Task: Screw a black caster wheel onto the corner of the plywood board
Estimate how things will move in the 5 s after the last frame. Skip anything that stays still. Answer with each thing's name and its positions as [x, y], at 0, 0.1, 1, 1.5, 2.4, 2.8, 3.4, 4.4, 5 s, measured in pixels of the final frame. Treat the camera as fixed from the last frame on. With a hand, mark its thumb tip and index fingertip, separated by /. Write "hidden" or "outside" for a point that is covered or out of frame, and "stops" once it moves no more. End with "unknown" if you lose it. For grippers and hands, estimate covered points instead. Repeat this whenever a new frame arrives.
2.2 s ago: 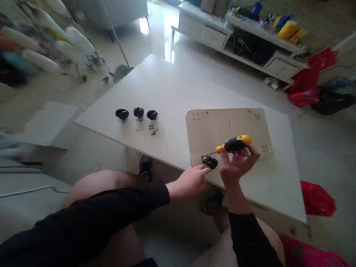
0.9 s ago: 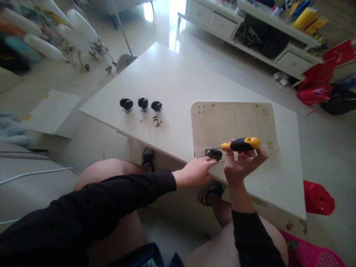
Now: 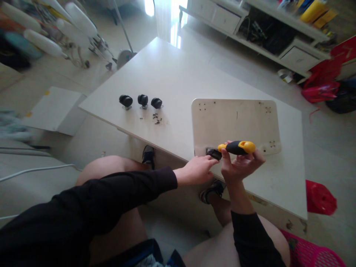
yellow and black screwdriver: [234, 148] [234, 148] [234, 147] [238, 145] [231, 138] [232, 139] [235, 142] [238, 146] [241, 143]
left hand: [211, 173]/[218, 164] [211, 173]/[217, 164] [216, 148]/[224, 146] [221, 150]/[223, 150] [218, 151]/[217, 148] [216, 149]/[215, 149] [216, 150]/[219, 149] [217, 152]/[218, 150] [214, 149]/[216, 151]
right hand: [218, 151]/[246, 148] [218, 150]/[246, 148] [220, 153]/[242, 142] [223, 147]/[252, 142] [219, 145]/[244, 138] [217, 145]/[243, 139] [221, 144]/[245, 142] [219, 144]/[246, 140] [223, 144]/[247, 141]

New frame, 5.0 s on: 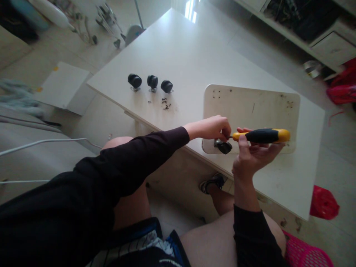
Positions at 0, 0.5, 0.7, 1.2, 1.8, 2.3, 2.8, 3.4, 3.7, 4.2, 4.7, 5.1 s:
yellow and black screwdriver: [258, 136] [287, 146] [288, 145] [289, 148] [286, 147] [285, 147] [286, 147] [298, 155] [280, 160] [271, 159] [259, 157] [254, 155]
left hand: [224, 141]/[226, 143] [213, 133]/[218, 135] [214, 139]/[219, 143] [215, 138]/[215, 141] [216, 137]/[216, 142] [216, 136]/[218, 141] [169, 100]/[169, 101] [200, 122]/[207, 121] [212, 140]/[227, 141] [211, 142]/[220, 140] [212, 143]/[218, 144] [212, 143]/[218, 144]
right hand: [237, 136]/[265, 134] [271, 133]/[302, 139] [273, 133]/[303, 138] [277, 136]/[299, 141] [272, 135]/[294, 140] [273, 135]/[293, 139] [275, 134]/[292, 139] [278, 145]/[313, 144] [257, 154]/[298, 158] [245, 154]/[288, 156] [233, 154]/[278, 154] [229, 153]/[271, 151]

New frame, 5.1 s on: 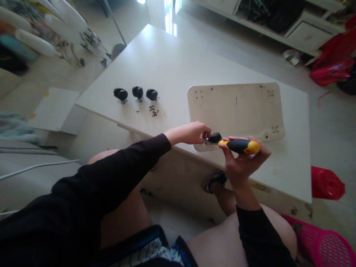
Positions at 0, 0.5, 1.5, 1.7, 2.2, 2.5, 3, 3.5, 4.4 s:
yellow and black screwdriver: [236, 145] [236, 144] [235, 143] [234, 140] [228, 142] [227, 141] [229, 140] stops
left hand: [202, 141]/[208, 141] [208, 139]/[216, 140] [212, 143]/[215, 146] [214, 143]/[215, 146] [211, 144]/[214, 147] [211, 145]/[214, 146] stops

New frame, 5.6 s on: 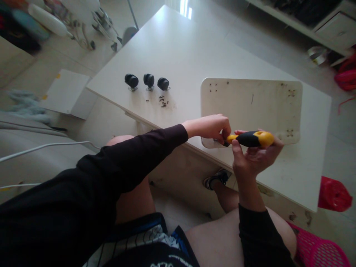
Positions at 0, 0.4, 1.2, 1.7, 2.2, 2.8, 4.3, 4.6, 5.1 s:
yellow and black screwdriver: [247, 139] [247, 137] [243, 136] [248, 136] [273, 134] [289, 134] [289, 130] [276, 129] [270, 129]
left hand: [222, 142]/[224, 144] [222, 142]/[226, 144] [222, 143]/[223, 141] [222, 143]/[226, 143] [208, 137]/[216, 138] [198, 114]/[201, 116] [220, 144]/[220, 142] [213, 137]/[221, 132] [211, 141]/[216, 132]
right hand: [227, 143]/[258, 134] [229, 143]/[260, 135] [225, 144]/[260, 135] [230, 143]/[263, 138] [255, 140]/[296, 139] [270, 138]/[310, 136] [275, 131]/[309, 128] [262, 130]/[291, 120] [258, 132]/[277, 123]

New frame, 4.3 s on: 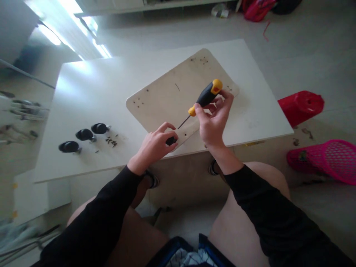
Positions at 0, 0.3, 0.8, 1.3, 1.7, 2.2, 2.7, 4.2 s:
yellow and black screwdriver: [205, 98] [194, 105] [190, 108] [190, 111] [188, 115] [186, 116] [183, 117] [185, 115]
left hand: [176, 143]/[176, 140] [166, 141]/[170, 133] [168, 146]/[166, 136] [168, 130]/[169, 130] [178, 129]/[180, 132] [180, 129]/[182, 130] [180, 131]/[180, 130] [165, 132]/[173, 132]
right hand: [197, 105]/[214, 86] [187, 112]/[196, 91] [185, 116]/[189, 100] [186, 123]/[186, 100] [179, 124]/[180, 100] [176, 128]/[184, 103] [175, 128]/[186, 106] [178, 125]/[189, 111]

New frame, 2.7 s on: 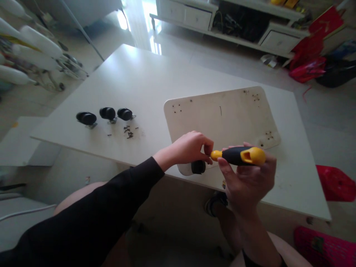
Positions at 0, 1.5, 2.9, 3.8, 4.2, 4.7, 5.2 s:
left hand: [210, 160]/[210, 158] [190, 151]/[198, 155] [195, 156]/[195, 160] stops
right hand: [215, 161]/[247, 146] [220, 158]/[244, 151] [214, 163]/[248, 146] [224, 157]/[259, 152] [225, 162]/[263, 148] [216, 161]/[257, 151] [219, 162]/[257, 147]

